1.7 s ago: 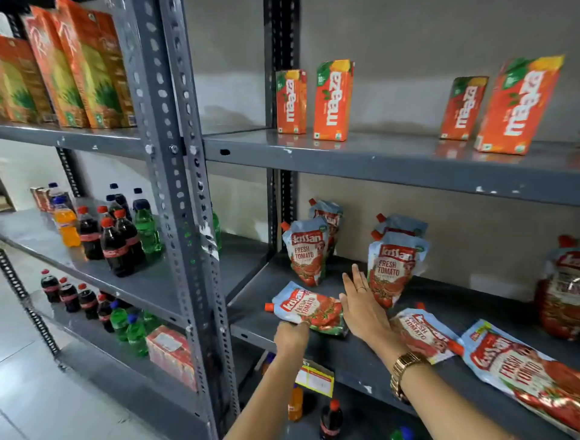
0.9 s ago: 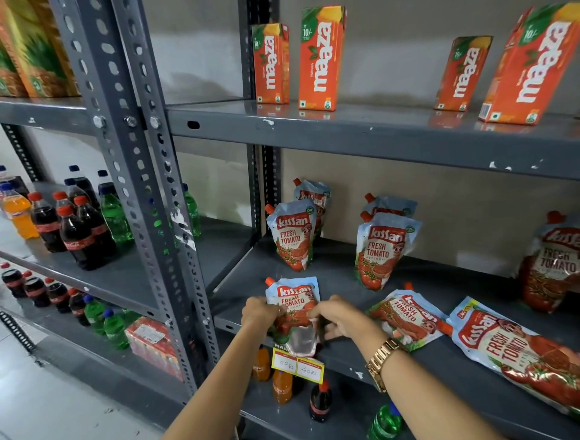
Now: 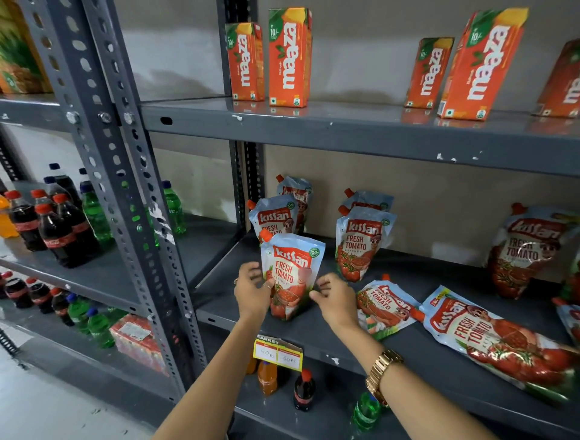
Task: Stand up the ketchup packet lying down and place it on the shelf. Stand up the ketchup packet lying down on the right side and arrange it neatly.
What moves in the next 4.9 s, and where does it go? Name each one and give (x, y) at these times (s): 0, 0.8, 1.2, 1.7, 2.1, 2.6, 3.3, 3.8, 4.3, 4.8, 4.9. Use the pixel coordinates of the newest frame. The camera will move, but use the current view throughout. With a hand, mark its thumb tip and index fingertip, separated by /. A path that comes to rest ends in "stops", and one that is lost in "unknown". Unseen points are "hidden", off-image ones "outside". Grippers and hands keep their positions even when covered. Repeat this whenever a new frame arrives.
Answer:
small Kissan ketchup pouch: (385, 308) (384, 311) (377, 321) (381, 289) (382, 295) (377, 295) stops
large Kissan ketchup pouch: (494, 341) (494, 341) (494, 341) (494, 341) (494, 341) (494, 341) (491, 354) (501, 356) (520, 325) (537, 327) (537, 327)
left hand: (271, 280)/(260, 268) (357, 304)/(348, 326) (366, 326)/(354, 325) (362, 328)/(359, 303) (361, 329)/(355, 302) (419, 347)/(415, 340) (483, 349)/(472, 350) (461, 353)/(481, 358) (468, 324)/(476, 315) (487, 326)/(480, 321) (503, 331)/(500, 330)
right hand: (316, 291)/(320, 285) (379, 322)/(385, 328) (379, 332)/(386, 329) (383, 318)/(397, 310) (389, 331)/(396, 315) (493, 324)/(482, 315) (532, 355)/(549, 366) (534, 367)/(542, 369) (538, 352)/(550, 326) outside outside

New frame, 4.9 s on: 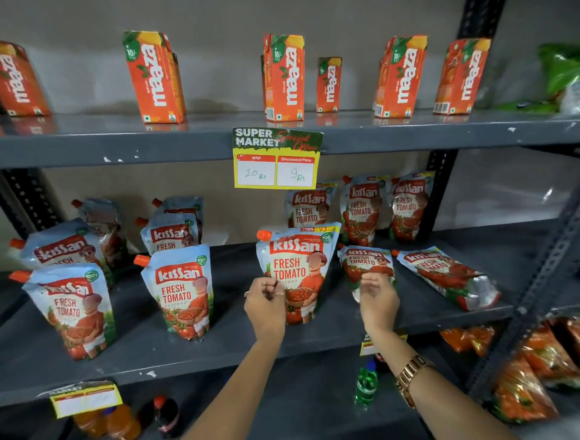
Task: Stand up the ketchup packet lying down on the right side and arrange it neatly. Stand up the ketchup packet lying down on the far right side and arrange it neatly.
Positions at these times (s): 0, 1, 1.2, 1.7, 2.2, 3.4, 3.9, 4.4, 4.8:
large Kissan ketchup pouch: (368, 270) (372, 274) (371, 274) (376, 294) (378, 279) (378, 260) stops
large Kissan ketchup pouch: (447, 276) (447, 276) (447, 276) (447, 276) (447, 276) (439, 276) (451, 285) (468, 272) (478, 248)
left hand: (279, 285)/(275, 285) (360, 276)/(346, 286) (361, 279)/(347, 286) (379, 300)/(370, 299) (364, 289)/(365, 279) (424, 275)/(419, 270) (446, 291)/(442, 292) (458, 280)/(457, 267) (460, 272)/(449, 252)
right hand: (365, 287)/(362, 279) (389, 266)/(386, 277) (377, 273)/(378, 280) (385, 285)/(384, 294) (387, 282)/(386, 273) (455, 258)/(457, 256) (460, 287)/(464, 285) (476, 275)/(474, 260) (485, 255)/(483, 252)

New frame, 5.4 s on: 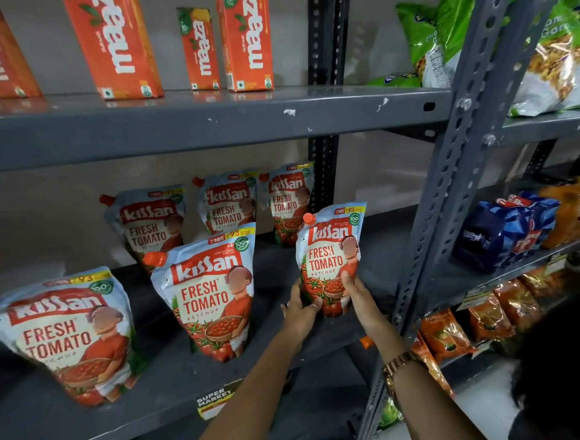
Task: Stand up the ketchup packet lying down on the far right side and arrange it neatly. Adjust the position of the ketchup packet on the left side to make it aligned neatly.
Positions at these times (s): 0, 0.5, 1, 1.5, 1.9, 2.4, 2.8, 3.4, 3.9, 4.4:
large Kissan ketchup pouch: (74, 336) (74, 336) (74, 336) (74, 336) (74, 336) (80, 335) (108, 326) (156, 321) stops
large Kissan ketchup pouch: (210, 293) (210, 293) (214, 293) (237, 286) (238, 294) stops
left hand: (318, 298)/(302, 278) (260, 318)/(261, 324) (219, 335)/(199, 318) (242, 330)/(227, 315) (160, 349)/(164, 357) (85, 369)/(55, 358) (110, 363)/(89, 350) (89, 374)/(74, 362) outside outside
right hand: (340, 273)/(334, 268) (327, 294)/(331, 297) (238, 319)/(241, 314) (259, 314)/(263, 309) (225, 333)/(231, 327) (126, 370)/(148, 335) (135, 360)/(153, 347) (158, 364)/(171, 351) (20, 436)/(32, 411) outside

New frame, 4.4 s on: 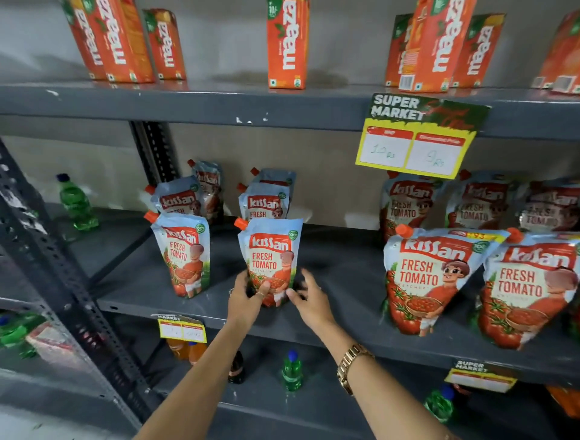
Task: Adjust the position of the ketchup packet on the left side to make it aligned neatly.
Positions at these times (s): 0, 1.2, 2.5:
small Kissan ketchup pouch: (183, 253) (183, 253) (158, 249)
small Kissan ketchup pouch: (270, 260) (246, 258) (246, 258)
left hand: (267, 283)/(253, 271) (197, 286)/(204, 284) (157, 271)/(146, 260)
right hand: (288, 291)/(297, 270) (260, 292)/(265, 287) (170, 281)/(181, 272)

